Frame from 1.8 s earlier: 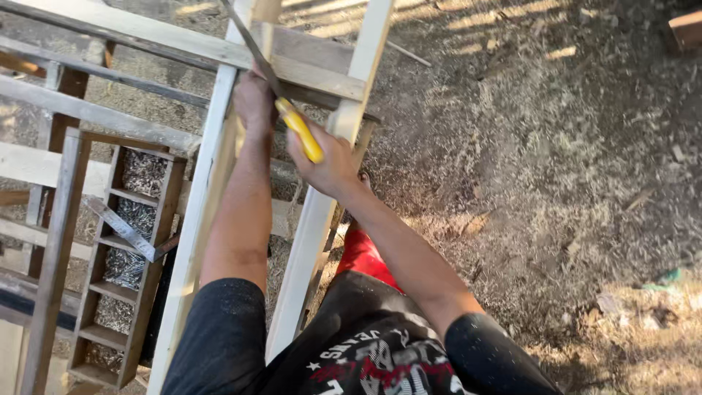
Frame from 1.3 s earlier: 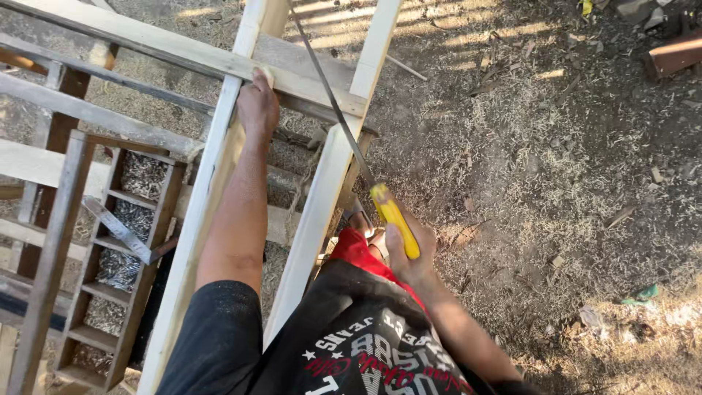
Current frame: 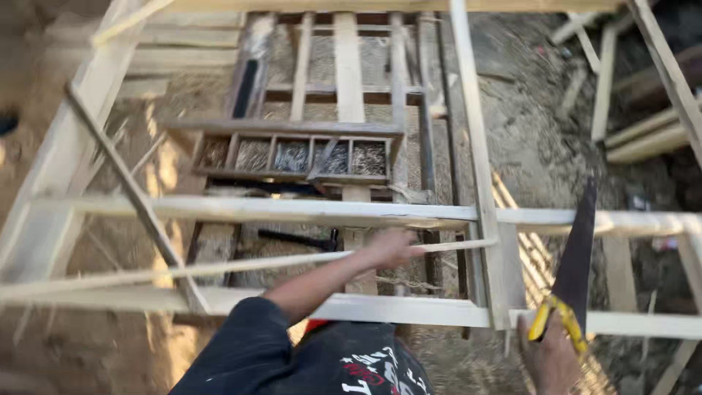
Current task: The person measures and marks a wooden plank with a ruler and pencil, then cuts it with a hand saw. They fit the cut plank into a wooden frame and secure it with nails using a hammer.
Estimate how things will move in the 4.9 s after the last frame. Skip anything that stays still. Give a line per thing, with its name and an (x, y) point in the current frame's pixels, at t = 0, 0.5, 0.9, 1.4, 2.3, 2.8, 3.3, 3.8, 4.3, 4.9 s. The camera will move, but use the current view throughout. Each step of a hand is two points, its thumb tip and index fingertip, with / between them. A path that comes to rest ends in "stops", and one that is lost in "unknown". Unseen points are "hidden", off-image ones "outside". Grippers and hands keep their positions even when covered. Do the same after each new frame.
hand saw with yellow handle: (573, 269) (466, 268) stops
long thin wooden strip: (236, 267) (173, 313) (123, 297) (59, 248) outside (15, 246) (77, 248) (166, 233) (164, 225) (169, 224)
left hand: (417, 250)/(408, 244) (222, 304)/(231, 291) (159, 293)/(174, 278) (65, 254)/(67, 244) outside (56, 245)/(54, 245) (113, 243)/(124, 245) (78, 236)/(95, 236) (91, 228)/(102, 229) (89, 226)/(100, 226)
right hand: (522, 316)/(556, 303) (403, 280)/(413, 270) (350, 251)/(336, 258) (216, 236)/(211, 243) (157, 247)/(163, 250) (177, 245)/(183, 254) (226, 228)/(225, 229) (327, 216)/(322, 218) (341, 214)/(339, 214) (344, 216)/(344, 217)

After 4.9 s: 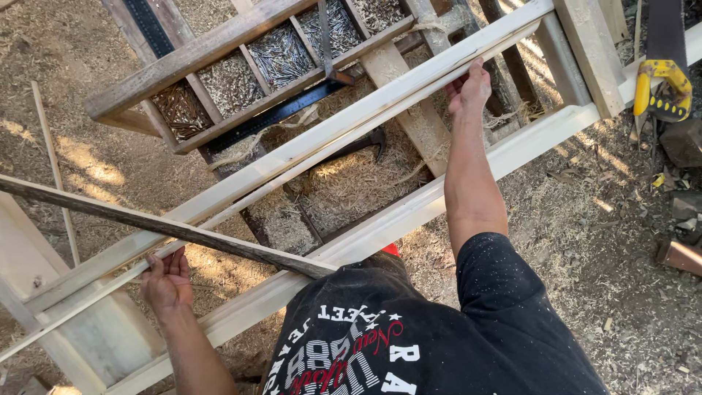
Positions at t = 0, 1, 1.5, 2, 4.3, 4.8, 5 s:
long thin wooden strip: (269, 187) (241, 204) (198, 214) (182, 214) (195, 218) (175, 237) (167, 242)
left hand: (150, 257)/(155, 249) (159, 252)/(170, 247) (134, 248)/(153, 238) (129, 246)/(157, 236) (119, 275)/(105, 272) (110, 285)/(102, 286) (114, 285)/(103, 287)
right hand: (483, 59)/(471, 62) (424, 96)/(411, 106) unknown

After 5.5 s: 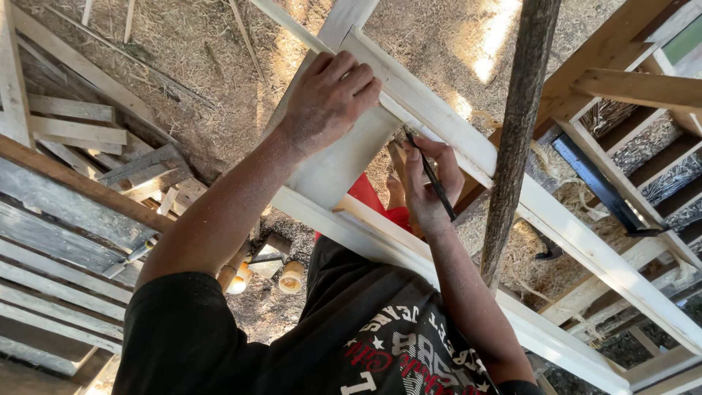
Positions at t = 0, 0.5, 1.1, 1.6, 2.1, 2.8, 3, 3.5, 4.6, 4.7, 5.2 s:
long thin wooden strip: (466, 165) (471, 171) (476, 170) (448, 150) (380, 91) (215, 63) (137, 25) hidden (558, 194) (545, 200) (553, 255)
black pencil: (431, 176) (429, 165) (438, 166) (472, 203) (442, 171) (412, 201) (325, 197) (370, 250) outside (555, 394) (614, 392)
left hand: (375, 98)/(369, 81) (375, 92)/(369, 75) (384, 94)/(379, 73) (359, 89)/(367, 74) (227, 24)/(221, 30) outside outside outside (606, 246)/(619, 239) (593, 249)/(605, 242) (550, 278)/(557, 267)
right hand: (416, 149)/(421, 142) (417, 140)/(423, 135) (427, 139)/(432, 134) (463, 180)/(484, 160) (429, 164)/(432, 155) (385, 195)/(402, 191) (303, 200)/(317, 180) (345, 265)/(352, 219) (565, 386)/(560, 372) (567, 381)/(565, 366) (625, 379)/(619, 364)

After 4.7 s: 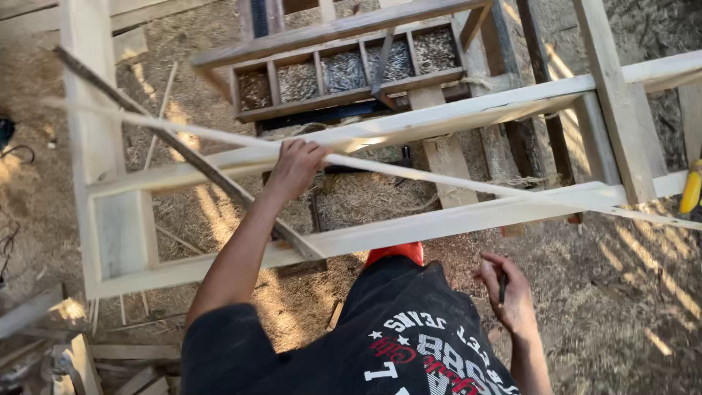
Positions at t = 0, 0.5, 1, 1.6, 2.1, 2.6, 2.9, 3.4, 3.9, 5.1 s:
long thin wooden strip: (367, 166) (441, 184) (403, 218) (409, 205) (409, 205) (409, 205) (409, 205) (409, 205) (409, 205) (465, 232)
black pencil: (502, 287) (555, 228) (545, 216) (536, 234) (542, 235) (546, 233) (622, 280) (699, 292) (663, 247) outside
metal try square ruler: (383, 64) (383, 64) (383, 64) (390, 62) (397, 66) (434, 103) (595, 189) outside (681, 172) (629, 146)
left hand: (325, 165)/(329, 155) (325, 207)/(327, 197) (363, 204)/(363, 188) (392, 92)/(385, 91) (398, 89)/(390, 90) (422, 131)/(423, 129) (561, 222)/(561, 216) (673, 257)/(672, 245) (673, 217)/(666, 195) (624, 207)/(643, 184)
right hand: (485, 263)/(485, 253) (538, 208)/(529, 202) (528, 194)/(523, 191) (521, 217)/(520, 210) (528, 214)/(527, 207) (524, 219)/(533, 201) (594, 271)/(602, 246) (669, 276)/(667, 259) (642, 236)/(646, 224) (686, 193)/(680, 187)

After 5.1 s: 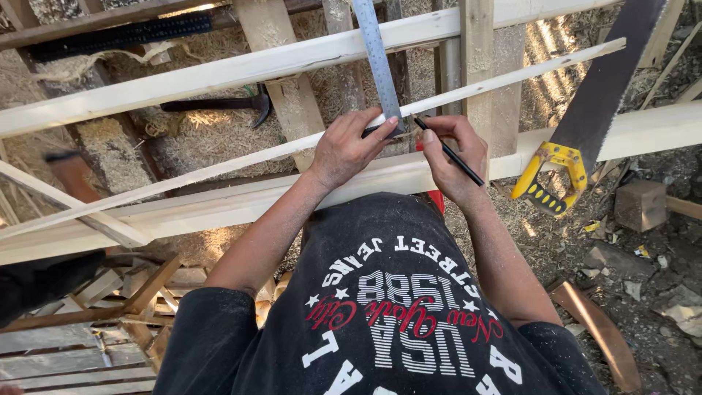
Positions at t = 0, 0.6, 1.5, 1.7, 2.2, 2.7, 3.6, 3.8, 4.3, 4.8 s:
long thin wooden strip: (291, 148) (307, 139) (342, 81) (335, 74) (322, 84) (322, 96) stops
black pencil: (450, 153) (440, 147) (450, 92) (450, 91) (434, 94) (445, 110) (439, 89) (444, 89) (447, 79) (500, 43)
metal try square ruler: (380, 66) (386, 61) (388, 23) (393, 21) (358, 40) (345, 75) (355, 41) (352, 44) (353, 26) (356, 30)
left hand: (386, 142)/(396, 118) (390, 134)/(397, 109) (404, 89)/(409, 75) (401, 77)/(397, 65) (384, 88)/(383, 84) (385, 85)/(393, 84) (412, 97)/(404, 62) (418, 94)/(413, 55) (412, 94)/(412, 53) (407, 98)/(410, 56)
right hand: (429, 134)/(432, 123) (420, 133)/(423, 123) (421, 91)/(419, 68) (418, 94)/(418, 72) (404, 101)/(404, 78) (414, 106)/(418, 98) (414, 80)/(411, 89) (416, 75)/(411, 91) (419, 65)/(411, 80) (480, 22)/(474, 21)

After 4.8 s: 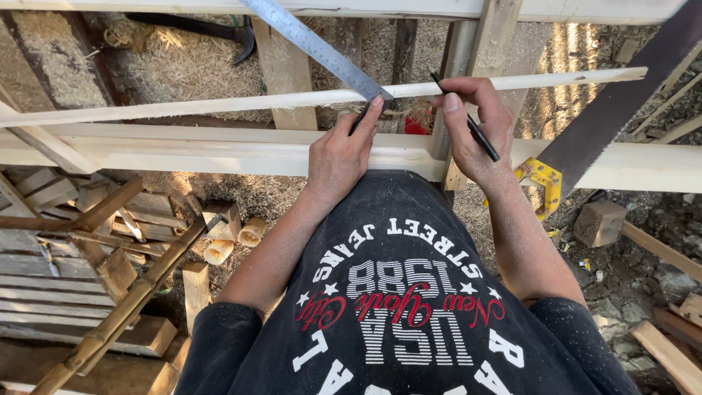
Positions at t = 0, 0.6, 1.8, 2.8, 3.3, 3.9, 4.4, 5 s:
long thin wooden strip: (302, 99) (305, 100) (304, 94) (306, 87) (301, 86) (293, 49) (293, 49) outside
black pencil: (466, 118) (453, 111) (455, 114) (435, 122) (434, 109) (564, 121) (670, 239) (465, 108)
metal try square ruler: (329, 55) (345, 58) (354, 58) (355, 54) (352, 49) (183, 59) hidden hidden
left hand: (374, 133)/(381, 99) (373, 133)/(385, 98) (374, 131)/(387, 97) (374, 127)/(387, 93) (376, 124)/(388, 90) (261, 101)/(234, 83) outside outside
right hand: (451, 94)/(449, 84) (432, 99)/(429, 88) (435, 101)/(432, 91) (416, 114)/(415, 99) (421, 101)/(415, 92) (521, 104)/(525, 97) (629, 231)/(692, 209) (447, 138)/(457, 123)

